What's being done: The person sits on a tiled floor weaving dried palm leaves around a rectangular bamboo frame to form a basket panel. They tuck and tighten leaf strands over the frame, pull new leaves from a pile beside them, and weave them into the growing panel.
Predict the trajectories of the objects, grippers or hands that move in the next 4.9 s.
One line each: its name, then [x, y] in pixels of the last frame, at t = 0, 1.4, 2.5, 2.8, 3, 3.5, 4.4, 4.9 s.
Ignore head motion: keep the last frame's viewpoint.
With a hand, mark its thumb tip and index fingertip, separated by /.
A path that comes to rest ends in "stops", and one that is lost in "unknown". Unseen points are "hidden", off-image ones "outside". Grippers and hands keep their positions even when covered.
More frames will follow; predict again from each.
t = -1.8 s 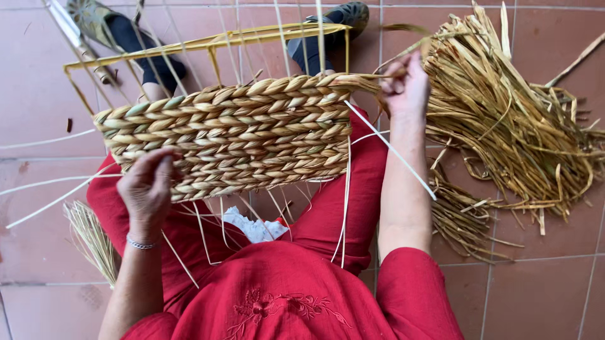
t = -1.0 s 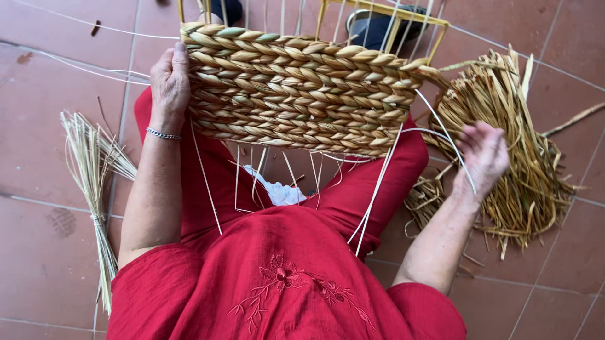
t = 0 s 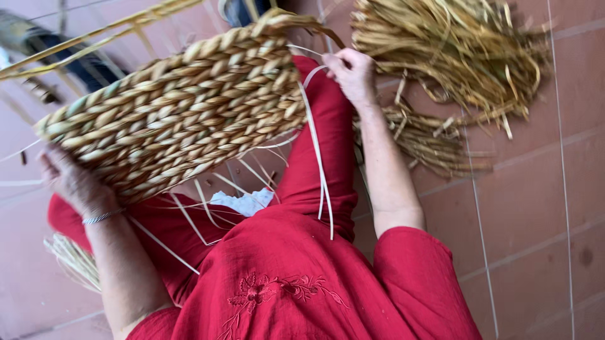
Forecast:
woven basket on yellow frame: [184, 111] [252, 68] [249, 52] [185, 114] stops
large tied bundle of pale strips: [78, 264] [78, 264] [127, 303] [52, 304] [60, 250] [131, 188] [88, 291] [84, 248]
single thin pale strip: hidden hidden hidden hidden hidden [200, 100] [295, 63] [259, 65]
right hand: [320, 49]/[324, 59] [376, 20]/[377, 17] outside [299, 8]/outside [196, 124]/[182, 104] [214, 115]/[202, 84] outside outside

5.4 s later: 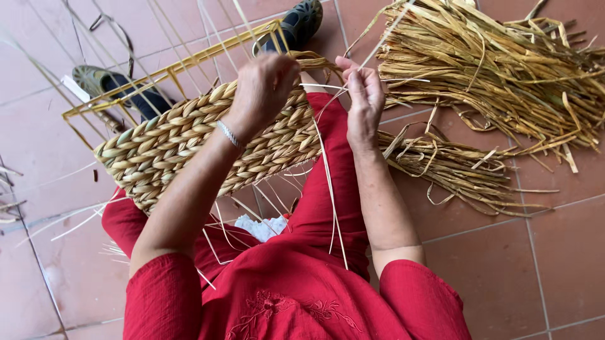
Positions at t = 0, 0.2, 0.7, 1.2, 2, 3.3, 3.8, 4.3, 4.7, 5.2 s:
single thin pale strip: [364, 62] [365, 61] [376, 93] [367, 131] [348, 128] hidden hidden hidden hidden hidden
left hand: [299, 76]/[295, 75] [313, 66]/[313, 58] [322, 32]/[325, 26] [292, 20]/[293, 12] [297, 32]/[301, 7] [327, 59]/[320, 50] [309, 15]/[297, 12] [228, 71]/[232, 74] [218, 99]/[234, 98] [283, 129]/[283, 124]
right hand: [354, 73]/[345, 74] [345, 85]/[339, 89] [354, 106]/[347, 104] [365, 164]/[367, 145] [370, 161]/[364, 150] [291, 78]/[289, 75] [296, 58]/[294, 55] [296, 58]/[296, 54] [302, 48]/[299, 57] [305, 48]/[300, 50]

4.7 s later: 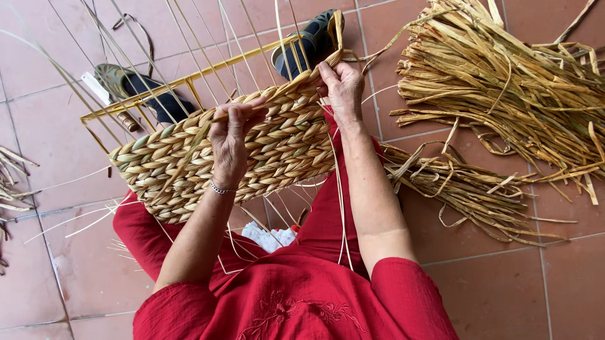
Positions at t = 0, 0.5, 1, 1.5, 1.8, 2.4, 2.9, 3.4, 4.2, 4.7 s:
single thin pale strip: hidden hidden hidden hidden hidden hidden hidden hidden [286, 29] [293, 7]
left hand: [235, 110]/[250, 109] [298, 143]/[298, 138] [380, 96]/[384, 78] [375, 118]/[375, 109] [300, 157]/[320, 137] [311, 60]/[292, 47] [312, 101]/[307, 79] [184, 165]/[190, 163] [223, 166]/[226, 158] [290, 68]/[299, 64]
right hand: [322, 61]/[318, 70] [325, 62]/[319, 62] [343, 66]/[358, 68] [321, 58]/[316, 65] [315, 47]/[317, 45] [325, 44]/[301, 57] [314, 52]/[317, 47] [319, 50]/[322, 45] [315, 68]/[312, 60] [323, 66]/[318, 61]

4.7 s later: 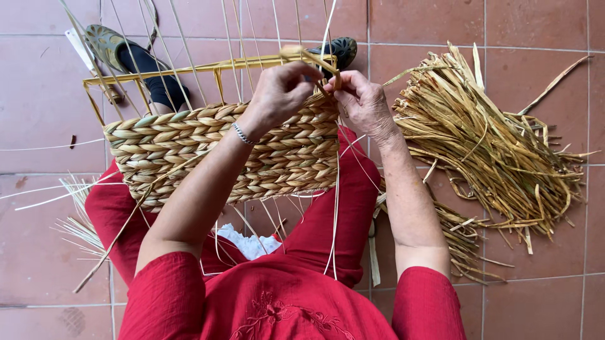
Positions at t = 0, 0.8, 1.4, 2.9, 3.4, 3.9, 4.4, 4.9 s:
woven basket on yellow frame: [225, 151] [227, 153] [225, 145] [205, 165] [203, 152] [197, 154] [196, 163] [228, 139]
single thin pale strip: [328, 28] [325, 35] [322, 41] [328, 13] stops
long dried leaf strand: hidden hidden hidden hidden hidden hidden [435, 99] [419, 108]
left hand: [304, 81]/[313, 80] [315, 110]/[320, 105] [254, 103]/[251, 94] [138, 140]/[141, 137] [135, 125]/[135, 121] [125, 130]/[126, 128] [125, 139]/[128, 137] [198, 122]/[198, 109]
right hand: [335, 87]/[332, 81] [324, 81]/[325, 76] [312, 85]/[313, 84] [374, 100]/[377, 93] [421, 184]/[412, 179] [456, 137]/[462, 127] [435, 100]/[441, 99] [434, 137]/[434, 136]

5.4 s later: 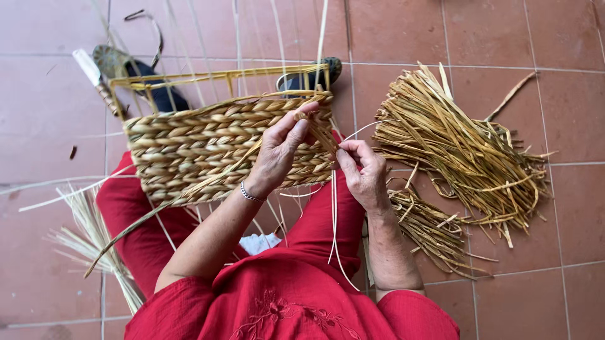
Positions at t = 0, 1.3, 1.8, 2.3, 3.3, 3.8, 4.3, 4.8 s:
single thin pale strip: [321, 38] [321, 38] [321, 38] [321, 38] [405, 85] [319, 48] [326, 52] [326, 49]
long dried leaf strand: [323, 140] [138, 181] [54, 226] [113, 185] [209, 119] [211, 129] [187, 103] [208, 91]
left hand: [304, 123]/[315, 106] outside unknown
right hand: [342, 151]/[340, 148] [266, 219]/[269, 217] [289, 213]/[295, 209] [338, 113]/[336, 112] [322, 104]/[324, 102] [319, 89]/[320, 68] [309, 98]/[307, 92] [315, 92]/[310, 87]

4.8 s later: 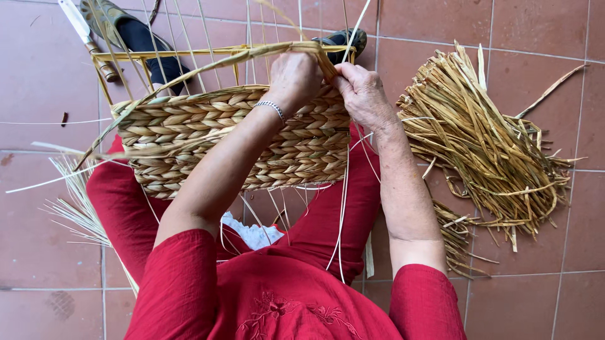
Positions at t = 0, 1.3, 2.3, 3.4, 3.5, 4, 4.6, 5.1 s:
single thin pale strip: [355, 30] [356, 28] [345, 39] [345, 33] [345, 32] [341, 37] [344, 40] [335, 43]
long dried leaf strand: [213, 64] [207, 125] [195, 107] [215, 96] [214, 80] [227, 157] [232, 141] [219, 142]
left hand: [321, 65]/[317, 67] [256, 117]/[253, 115] [247, 106]/[250, 102] [287, 53]/[278, 57] [245, 60]/[267, 71] [264, 103]/[257, 59] [206, 119]/[196, 119] [103, 122]/[61, 89]
right hand: [334, 76]/[330, 69] [324, 70]/[329, 74] [317, 86]/[310, 76] [316, 75]/[314, 71] [314, 76]/[314, 70] [309, 88]/[306, 83] [305, 69]/[312, 71] [306, 68]/[311, 62]

